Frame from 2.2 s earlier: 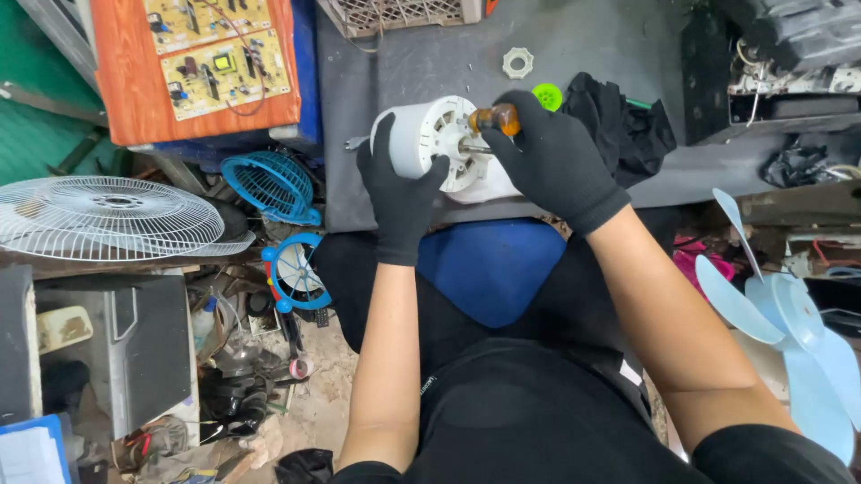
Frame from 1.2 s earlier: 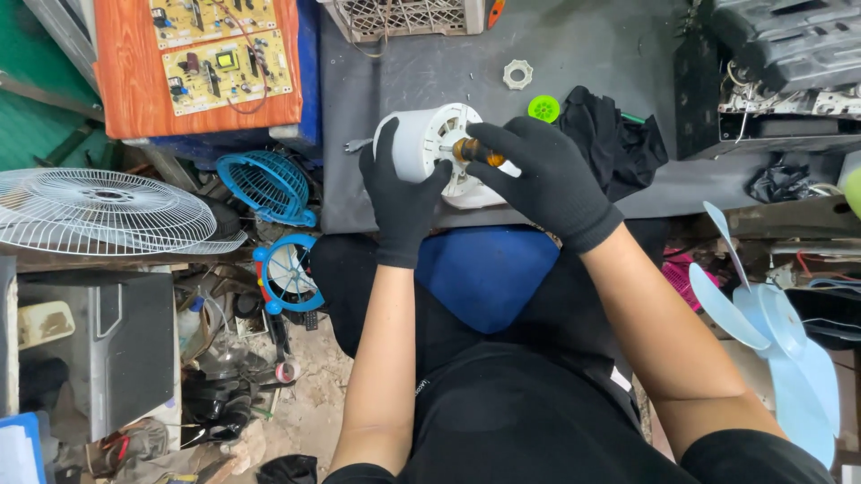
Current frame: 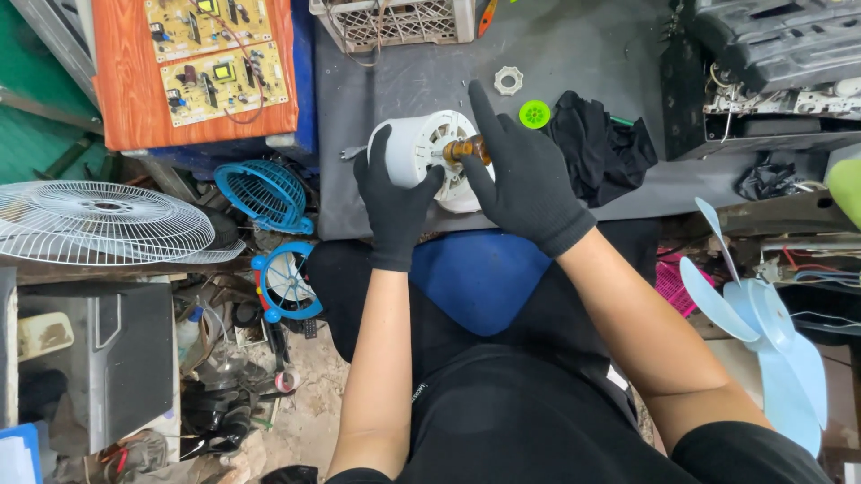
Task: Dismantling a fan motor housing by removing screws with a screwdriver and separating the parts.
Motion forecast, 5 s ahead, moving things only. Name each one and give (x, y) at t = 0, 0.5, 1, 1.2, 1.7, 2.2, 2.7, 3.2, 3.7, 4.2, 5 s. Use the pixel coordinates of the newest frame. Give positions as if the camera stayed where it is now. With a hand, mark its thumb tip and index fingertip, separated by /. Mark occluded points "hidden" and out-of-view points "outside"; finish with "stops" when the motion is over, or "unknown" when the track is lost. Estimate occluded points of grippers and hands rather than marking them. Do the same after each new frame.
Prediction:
white fan motor housing with neck: (420, 149) (422, 143) (428, 165) (430, 175) (423, 178) (421, 172) (425, 140) (422, 141) stops
amber-handled screwdriver: (465, 151) (471, 153) (575, 126) stops
small metal screw: (460, 105) (460, 105) (460, 105) (460, 105) (462, 122) (463, 145) (466, 178) (448, 161) hidden hidden hidden
left hand: (435, 172)/(386, 128) (440, 165)/(385, 124) (443, 184)/(383, 135) (450, 202)/(383, 158) (454, 208)/(381, 167) (445, 195)/(378, 158) (440, 159)/(379, 126) (439, 159)/(376, 129) stops
right hand: (462, 155)/(476, 85) (463, 144)/(482, 150) (566, 116)/(576, 119) (539, 100)/(545, 89) (467, 109)/(465, 105) (491, 112)/(496, 106) (470, 180)/(471, 170) (455, 166)/(456, 159) (448, 166)/(450, 162) (452, 170)/(453, 163) (452, 171)/(458, 170)

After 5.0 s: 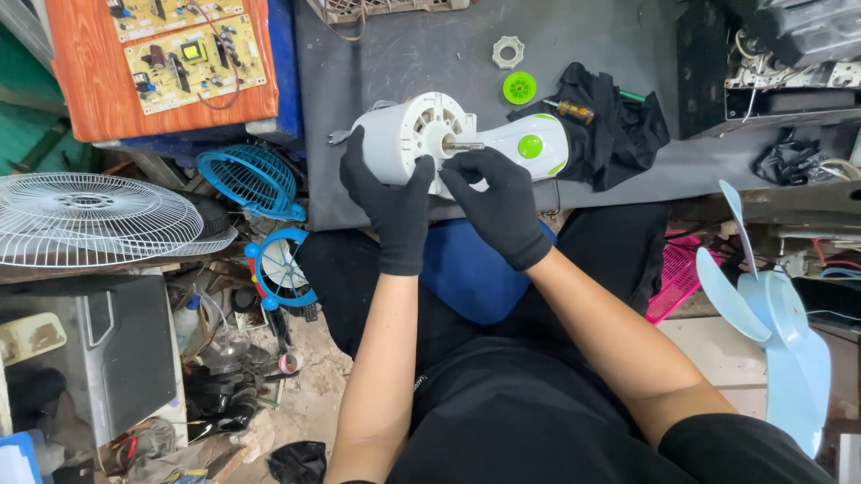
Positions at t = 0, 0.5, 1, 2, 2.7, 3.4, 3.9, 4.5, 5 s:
amber-handled screwdriver: (574, 112) (574, 112) (574, 112) (572, 113) (533, 147) (492, 168) (471, 176) (471, 169) (474, 160)
right hand: (442, 169)/(449, 168) (442, 170)/(451, 169) (441, 174)/(451, 169) (571, 116)/(564, 100) (534, 152)/(559, 116) (494, 175)/(514, 140) (475, 189)/(476, 152) (480, 178)/(463, 133) (486, 170)/(477, 132)

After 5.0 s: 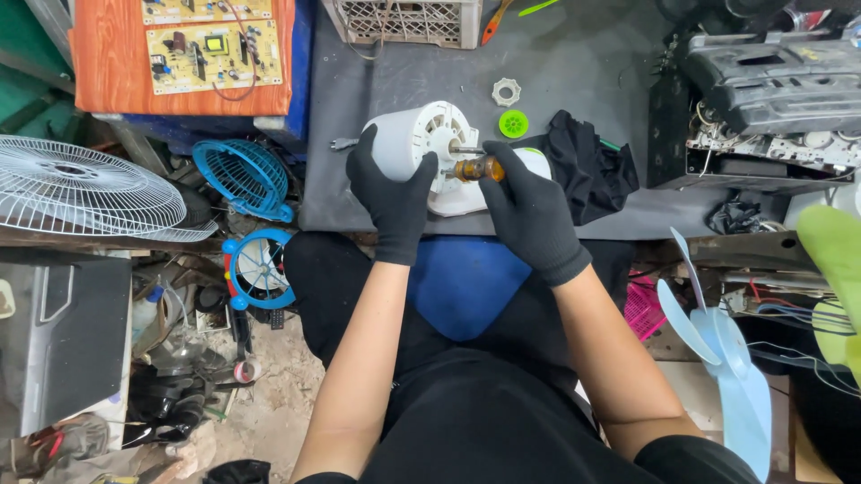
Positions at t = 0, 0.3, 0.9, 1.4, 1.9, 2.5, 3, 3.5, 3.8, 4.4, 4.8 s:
left hand: (431, 158)/(371, 126) (431, 158)/(371, 127) (430, 155)/(370, 125) (431, 156)/(370, 125) (431, 157)/(371, 126) (431, 158)/(372, 127) (432, 160)/(370, 129) (431, 157)/(369, 126) (430, 156)/(370, 125) (436, 185)/(376, 115) (455, 190)/(428, 102)
right hand: (487, 179)/(484, 143) (487, 175)/(485, 142) (492, 192)/(485, 144) (489, 191)/(477, 151) (483, 187)/(477, 149) (477, 184)/(479, 145) (472, 180)/(486, 162) (481, 194)/(481, 156) (486, 185)/(480, 141) (481, 190)/(479, 144) (483, 184)/(488, 154)

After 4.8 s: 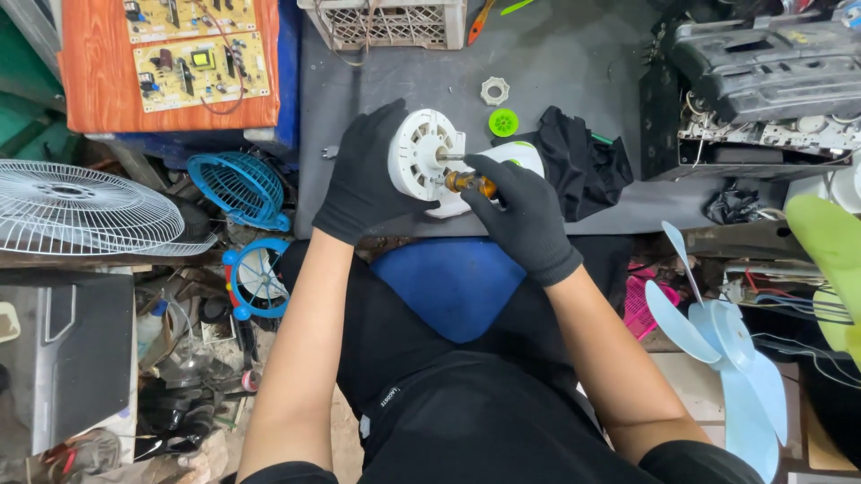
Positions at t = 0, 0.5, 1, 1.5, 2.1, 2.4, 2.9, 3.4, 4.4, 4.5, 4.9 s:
white fan motor housing with neck: (414, 152) (414, 146) (413, 144) (414, 146) (414, 145) (415, 148) (414, 146) (415, 147) (423, 134) stops
amber-handled screwdriver: (467, 183) (463, 170) (464, 163) (460, 164) (459, 169) (464, 169) (465, 167) (465, 166) (472, 166) (491, 155) (491, 164)
left hand: (441, 195)/(409, 109) (445, 187)/(411, 106) (444, 182)/(414, 101) (447, 185)/(415, 106) (443, 184)/(410, 104) (443, 202)/(411, 118) (446, 196)/(411, 118) (447, 188)/(412, 106) (451, 165)/(415, 96) stops
right hand: (467, 189)/(470, 159) (460, 175)/(468, 142) (458, 171)/(468, 139) (460, 167)/(463, 126) (475, 185)/(462, 126) (455, 172)/(468, 142) (464, 165)/(469, 136) (463, 171)/(467, 132) (449, 176)/(486, 182) (480, 161)/(493, 133) (491, 175)/(495, 151)

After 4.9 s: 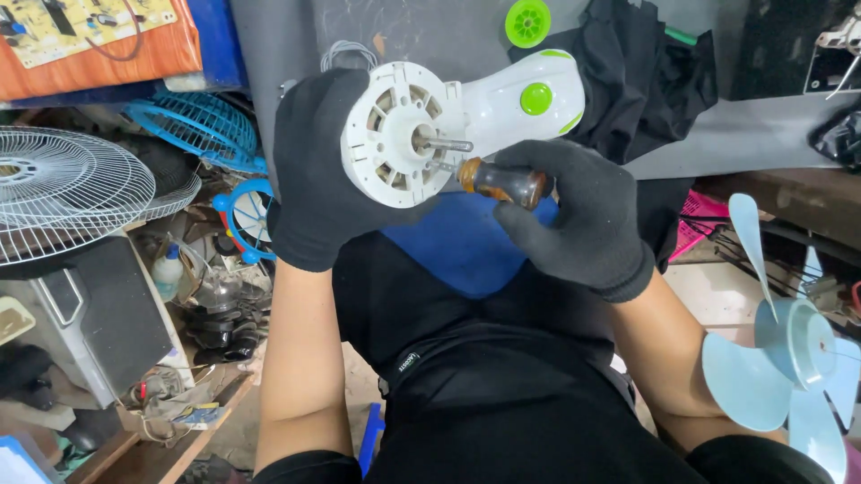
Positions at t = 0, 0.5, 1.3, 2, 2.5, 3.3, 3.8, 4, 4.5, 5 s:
amber-handled screwdriver: (500, 181) (481, 186) (469, 194) (460, 183) (456, 179) (468, 177) (468, 178) (458, 197) stops
small metal screw: (430, 165) (428, 173) (421, 182) (422, 178) (415, 179) hidden hidden hidden hidden hidden
left hand: (441, 166)/(370, 82) (443, 164)/(366, 80) (445, 178)/(366, 84) (449, 175)/(365, 77) (447, 175)/(364, 76) (447, 184)/(369, 83) (451, 192)/(368, 91) (448, 193)/(370, 91) stops
right hand: (500, 198)/(507, 158) (480, 200)/(481, 163) (468, 218)/(482, 169) (487, 195)/(473, 153) (481, 197)/(458, 143) (454, 176)/(484, 162) (462, 185)/(477, 133) (486, 215)/(465, 148) (485, 224)/(454, 154) (468, 215)/(437, 146)

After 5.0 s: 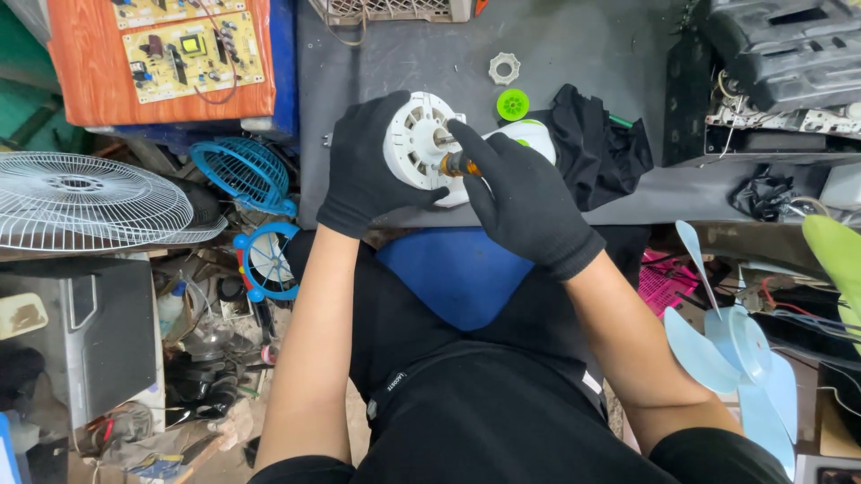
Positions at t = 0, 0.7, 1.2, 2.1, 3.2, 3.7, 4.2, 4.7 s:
left hand: (454, 183)/(408, 98) (447, 179)/(406, 98) (446, 201)/(406, 106) (443, 185)/(402, 103) stops
right hand: (470, 178)/(453, 126) (455, 162)/(472, 160) (462, 171)/(475, 153) (477, 191)/(456, 136) (482, 183)/(463, 128) (465, 163)/(479, 159) (456, 165)/(495, 180) (449, 177)/(471, 166)

